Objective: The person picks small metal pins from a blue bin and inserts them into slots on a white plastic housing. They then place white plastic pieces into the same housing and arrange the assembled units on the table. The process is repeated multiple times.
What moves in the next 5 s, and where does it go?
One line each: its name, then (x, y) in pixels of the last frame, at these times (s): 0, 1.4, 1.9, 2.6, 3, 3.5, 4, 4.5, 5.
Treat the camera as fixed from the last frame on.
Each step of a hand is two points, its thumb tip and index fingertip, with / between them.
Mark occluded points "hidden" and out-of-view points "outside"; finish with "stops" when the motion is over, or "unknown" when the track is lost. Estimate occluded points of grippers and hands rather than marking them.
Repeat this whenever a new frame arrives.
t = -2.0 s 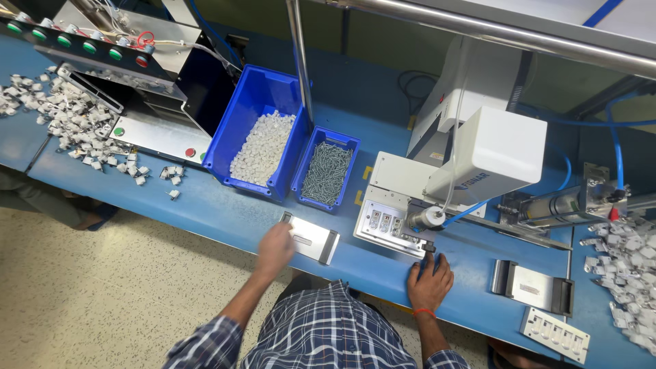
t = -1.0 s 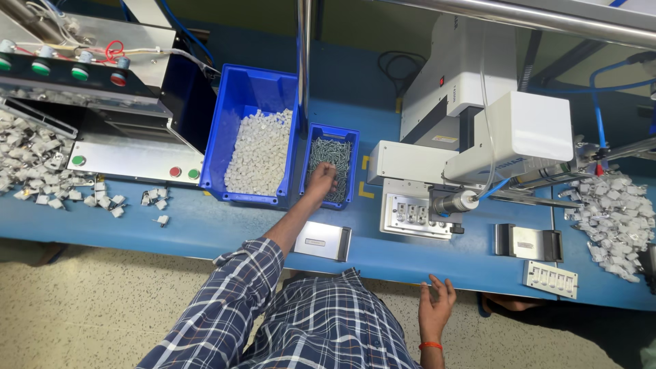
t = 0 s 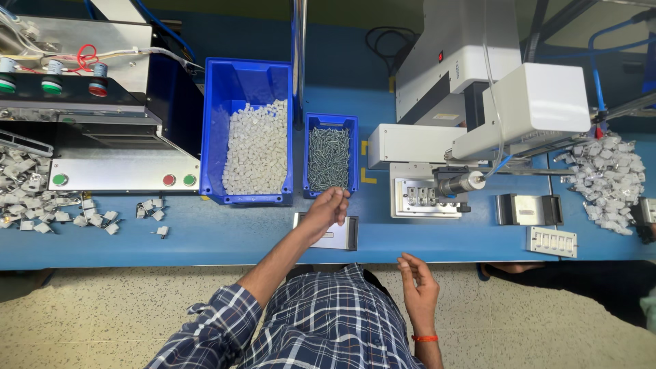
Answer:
handful of small metal pins: (339, 200) (450, 243) (443, 237) (435, 235) (415, 237) (407, 234) (418, 241) (400, 237) (398, 241)
left hand: (340, 190)/(348, 196) (456, 247)/(452, 236) (448, 237)/(446, 232) (443, 239)/(440, 232) (421, 238)/(421, 233) (414, 237)/(414, 231) (426, 246)/(422, 235) (405, 237)/(411, 232) (406, 246)/(407, 235)
right hand: (403, 264)/(403, 255) (460, 244)/(456, 241) (473, 243)/(468, 237) (468, 242)/(465, 235) (506, 194)/(509, 190) (502, 196)/(506, 189) (442, 247)/(439, 237) (456, 206)/(459, 201) (440, 198)/(442, 192)

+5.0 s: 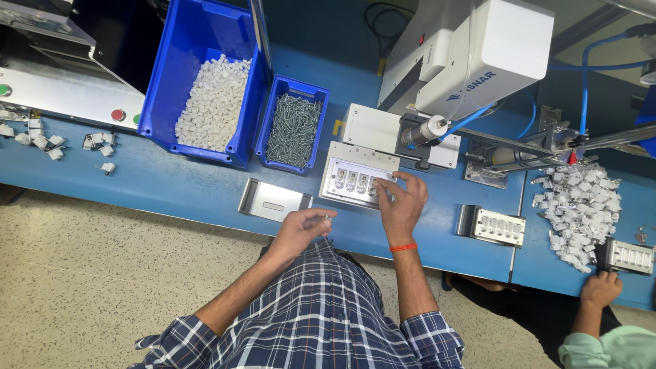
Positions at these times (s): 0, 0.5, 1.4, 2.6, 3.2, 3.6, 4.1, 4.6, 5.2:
handful of small metal pins: (324, 218) (335, 218) (336, 204) (326, 196) (336, 206) (337, 206) (339, 204) (327, 204) (332, 208)
left hand: (329, 224)/(335, 215) (338, 225)/(338, 211) (339, 210)/(339, 200) (328, 203)/(330, 194) (335, 208)/(340, 202) (338, 212)/(339, 205) (342, 208)/(336, 202) (331, 210)/(325, 204) (333, 215)/(330, 208)
right hand: (377, 186)/(380, 180) (344, 223)/(345, 216) (348, 209)/(348, 205) (368, 185)/(370, 179) (341, 213)/(341, 201) (345, 212)/(346, 205) (362, 203)/(357, 200) (357, 180)/(359, 174) (337, 214)/(336, 205)

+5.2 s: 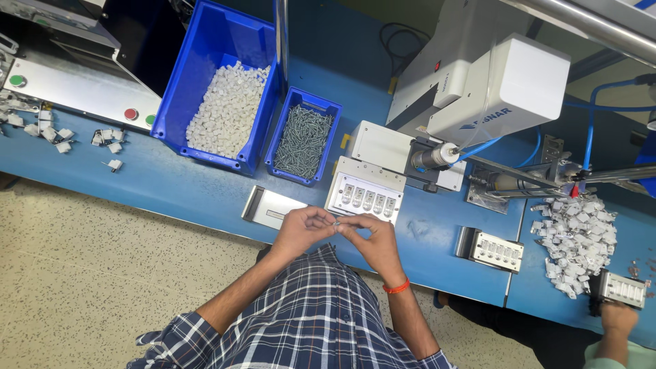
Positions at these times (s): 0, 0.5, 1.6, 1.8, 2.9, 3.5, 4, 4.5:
white five-slot housing plate: (367, 200) (367, 200) (355, 200) (353, 201) (318, 199) (260, 205) (259, 204) (273, 211)
left hand: (335, 229)/(333, 223) (331, 218)/(336, 214) (313, 176)/(309, 158) (287, 168)/(280, 148) (240, 212)/(242, 202) (203, 163)/(203, 153) (247, 146)/(241, 124) (243, 123)/(234, 124)
right hand: (340, 230)/(339, 220) (361, 208)/(363, 202) (356, 222)/(371, 176) (358, 223)/(369, 177) (323, 222)/(339, 180) (264, 224)/(272, 191) (262, 226)/(272, 191) (291, 241)/(305, 216)

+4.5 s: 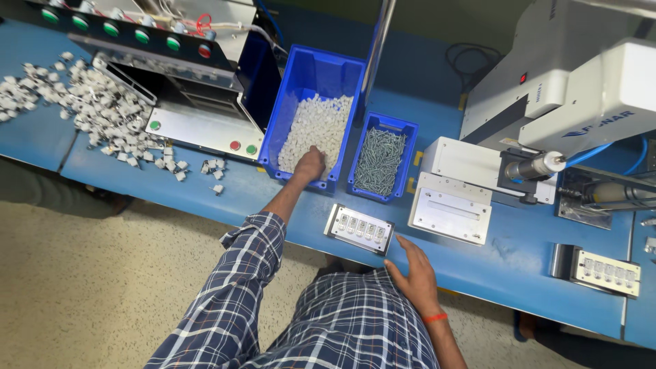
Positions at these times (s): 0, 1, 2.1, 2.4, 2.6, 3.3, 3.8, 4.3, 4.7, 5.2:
handful of white plastic pieces: (318, 153) (305, 155) (329, 243) (324, 241) (325, 244) (324, 246) (328, 249) (343, 238) stops
left hand: (324, 151)/(316, 152) (303, 144)/(309, 149) (339, 227)/(341, 237) (328, 232)/(336, 233) (329, 231)/(335, 233) (333, 233)/(343, 233) (337, 239)/(345, 234) (349, 245)/(356, 233) (355, 246)/(360, 234) (348, 234)/(355, 229)
right hand: (385, 262)/(398, 237) (405, 276)/(407, 258) (399, 247)/(396, 236) (390, 244)/(390, 237) (390, 242)/(390, 236) (388, 242)/(387, 238) (386, 238)/(394, 239) (362, 247)/(365, 237) (354, 246)/(355, 236) (378, 235)/(380, 230)

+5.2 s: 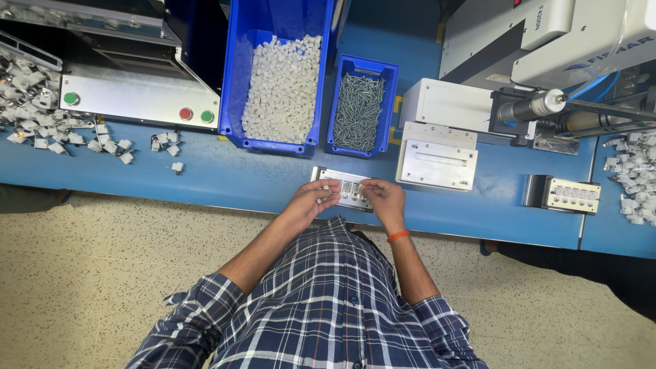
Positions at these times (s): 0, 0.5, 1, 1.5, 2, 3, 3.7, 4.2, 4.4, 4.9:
handful of white plastic pieces: (322, 197) (305, 202) (312, 204) (326, 202) (313, 206) (313, 202) (322, 205) (308, 201) (299, 205) (295, 206)
left hand: (330, 191)/(337, 184) (311, 192)/(321, 186) (324, 192)/(330, 187) (330, 193)/(338, 189) (319, 194)/(324, 193) (313, 193)/(325, 187) (324, 195)/(336, 188) (314, 186)/(321, 188) (309, 190)/(314, 189) (303, 190)/(307, 189)
right hand: (362, 188)/(363, 182) (361, 189)/(362, 185) (360, 187)/(362, 182) (338, 199)/(338, 188) (355, 186)/(357, 182) (343, 189)/(347, 182) (331, 203)/(329, 197) (351, 187)/(351, 180) (349, 185)/(347, 180) (345, 184)/(347, 181)

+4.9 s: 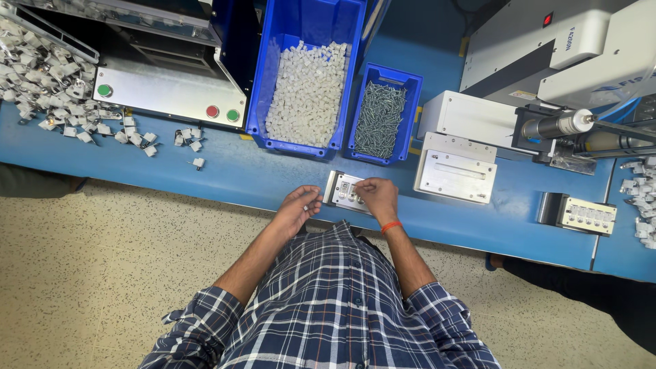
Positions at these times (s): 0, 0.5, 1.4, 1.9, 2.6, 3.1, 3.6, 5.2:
bunch of assembled white units: hidden hidden hidden hidden hidden (346, 175) (353, 182) (248, 171)
left hand: (315, 192)/(319, 191) (322, 190)/(327, 192) (293, 106)/(305, 104) (299, 165)/(303, 158) (336, 195)/(341, 176) (342, 180)/(344, 172) (360, 198)/(362, 185) (254, 157)/(263, 150)
right hand: (356, 189)/(358, 185) (355, 190)/(357, 184) (354, 189)/(353, 185) (345, 184)/(348, 181) (348, 195)/(353, 186) (379, 192)/(383, 186) (381, 198)/(386, 192) (255, 196)/(234, 174)

